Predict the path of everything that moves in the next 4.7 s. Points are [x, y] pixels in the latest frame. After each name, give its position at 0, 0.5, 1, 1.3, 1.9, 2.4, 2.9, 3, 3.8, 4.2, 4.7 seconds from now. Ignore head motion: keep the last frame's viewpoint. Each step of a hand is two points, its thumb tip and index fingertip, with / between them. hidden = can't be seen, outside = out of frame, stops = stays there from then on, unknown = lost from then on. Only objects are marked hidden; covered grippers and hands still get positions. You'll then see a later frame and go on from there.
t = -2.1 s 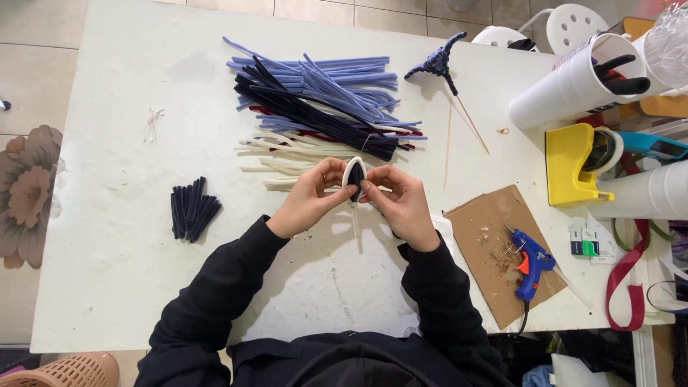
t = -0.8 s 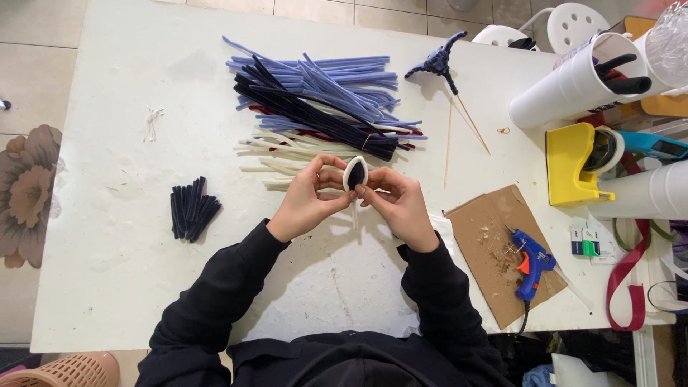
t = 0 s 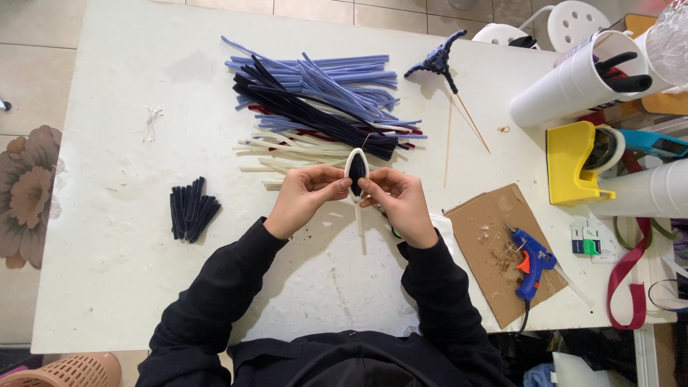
navy and white pipe cleaner petal: [357, 172] [357, 180] [359, 177] [364, 172] [364, 171] [366, 178] [366, 179] [364, 182] [353, 192] [350, 195] [346, 195]
left hand: [348, 182]/[349, 174] [348, 178]/[350, 171] [351, 172]/[353, 161] [354, 188]/[353, 179] [361, 193]/[366, 184] [358, 201]/[369, 208] [355, 197]/[362, 215] [354, 197]/[359, 215] [350, 207]/[356, 226] stops
right hand: [360, 182]/[359, 180] [353, 182]/[355, 176] [356, 179]/[360, 173] [362, 174]/[367, 168] [355, 189]/[358, 171] [351, 196]/[345, 195] [349, 187]/[342, 177] [348, 190]/[343, 183] [342, 193]/[336, 181] stops

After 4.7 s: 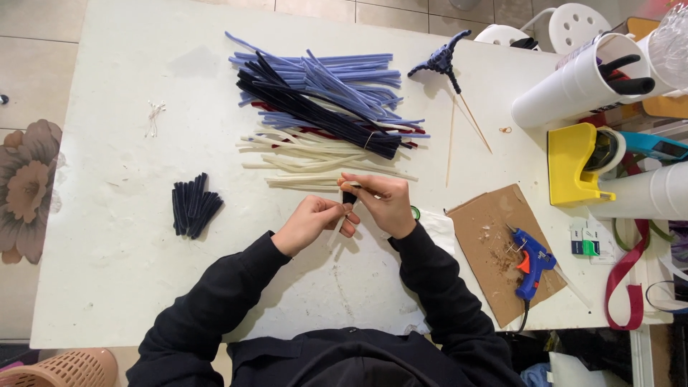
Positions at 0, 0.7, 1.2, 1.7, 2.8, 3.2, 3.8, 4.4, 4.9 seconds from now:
navy and white pipe cleaner petal: [350, 193] [351, 195] [360, 184] [362, 187] [355, 186] [354, 187] [350, 186] [351, 187] [352, 181]
left hand: [351, 206]/[358, 221] [354, 204]/[360, 217] [350, 196]/[343, 160] [352, 190]/[353, 178] [352, 189]/[353, 176] [355, 193]/[350, 176] stops
right hand: [346, 186]/[340, 175] [346, 185]/[342, 181] [356, 184]/[358, 175] [361, 187]/[364, 179] [356, 188]/[361, 174] [356, 187]/[360, 176] stops

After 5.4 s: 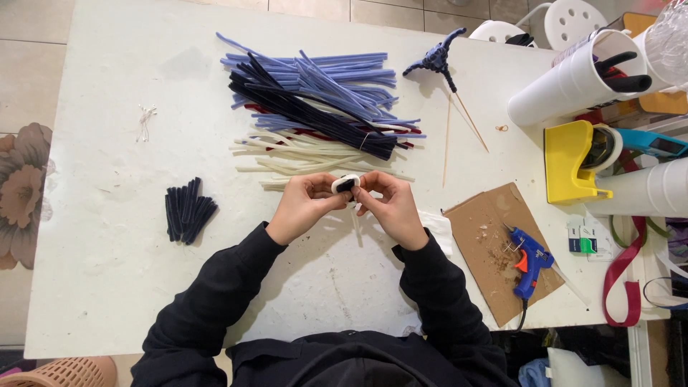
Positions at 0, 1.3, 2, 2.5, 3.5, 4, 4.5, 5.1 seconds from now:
left hand: [355, 197]/[350, 187] [351, 191]/[351, 183] [358, 200]/[362, 205] [350, 194]/[357, 204] [351, 196]/[353, 214] [355, 200]/[357, 216] [352, 189]/[359, 203] [354, 198]/[361, 213]
right hand: [352, 190]/[353, 187] [356, 187]/[358, 184] [350, 197]/[355, 167] [349, 185]/[342, 176] [348, 182]/[338, 167] [353, 182]/[344, 170] [364, 179]/[357, 167] [340, 192]/[331, 191]

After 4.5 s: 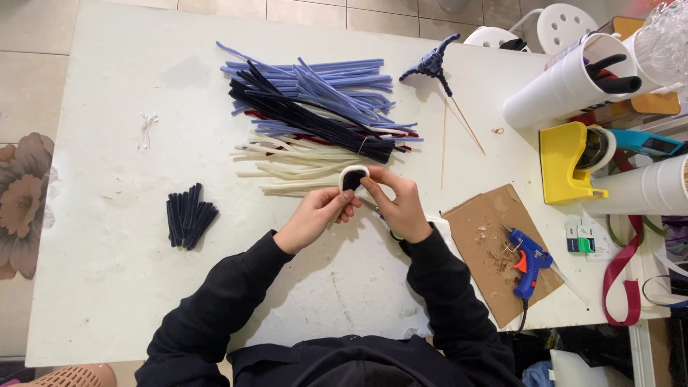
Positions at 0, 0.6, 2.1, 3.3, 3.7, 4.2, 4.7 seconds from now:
navy and white pipe cleaner petal: [354, 180] [357, 187] [349, 188] [358, 190] [354, 203] [355, 213] [355, 213]
left hand: [353, 192]/[360, 206] [355, 201]/[362, 215] [352, 199]/[359, 217] [335, 198]/[345, 182] [330, 201]/[338, 193] [328, 207]/[335, 201] [329, 208]/[334, 203]
right hand: [364, 181]/[358, 170] [341, 194]/[332, 194] [354, 183]/[345, 177] [380, 196]/[377, 184] [382, 207]/[377, 179] [368, 219]/[372, 202] [369, 222]/[371, 212]

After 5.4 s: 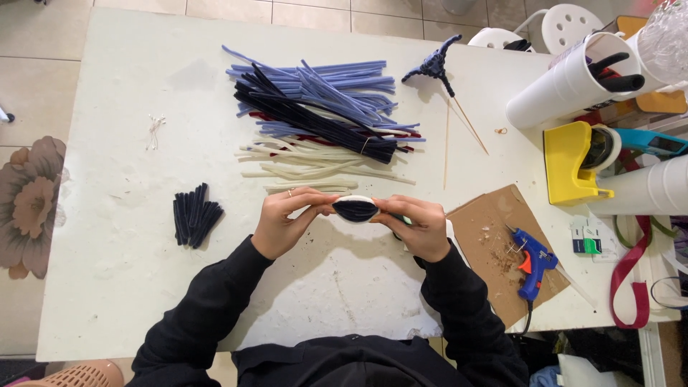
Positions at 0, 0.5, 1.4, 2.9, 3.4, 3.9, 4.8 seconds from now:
navy and white pipe cleaner petal: [356, 209] [355, 199] [360, 201] [359, 193] [353, 194] stops
left hand: [328, 203]/[335, 200] [329, 205]/[332, 196] [352, 207]/[354, 198] [353, 205]/[346, 174] [351, 209]/[344, 176] [351, 210]/[345, 178] [355, 213]/[348, 174]
right hand: [373, 215]/[373, 201] [370, 221]/[383, 162] [369, 191]/[363, 190] [359, 205]/[358, 192] [362, 205]/[361, 190] [354, 215]/[356, 195] [360, 210]/[360, 196]

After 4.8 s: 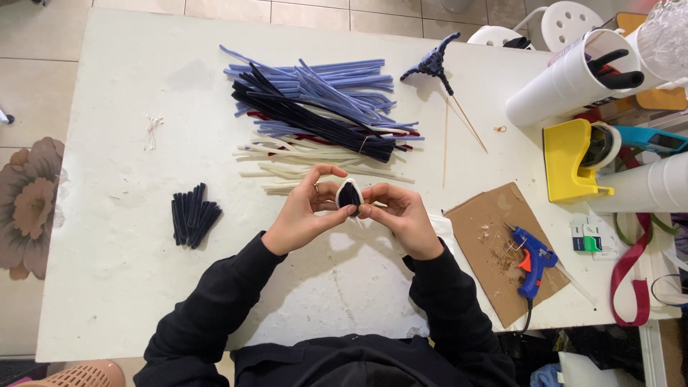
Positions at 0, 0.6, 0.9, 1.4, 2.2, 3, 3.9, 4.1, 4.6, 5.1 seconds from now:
navy and white pipe cleaner petal: [349, 196] [347, 188] [355, 189] [365, 205] [364, 213] [356, 206] [355, 208] [354, 210] [355, 206] [354, 212]
left hand: [353, 212]/[346, 173] [354, 204]/[347, 171] [349, 214]/[337, 158] [336, 212]/[343, 188] [340, 213]/[342, 210] [338, 204]/[342, 204] [332, 218]/[336, 203] [330, 214]/[335, 208] [329, 206]/[332, 188] [332, 217]/[338, 198]
right hand: [358, 209]/[357, 195] [350, 211]/[350, 196] [366, 203]/[358, 197] [384, 208]/[370, 210] [384, 210]/[368, 213] [369, 214]/[368, 196] [372, 211]/[373, 203] stops

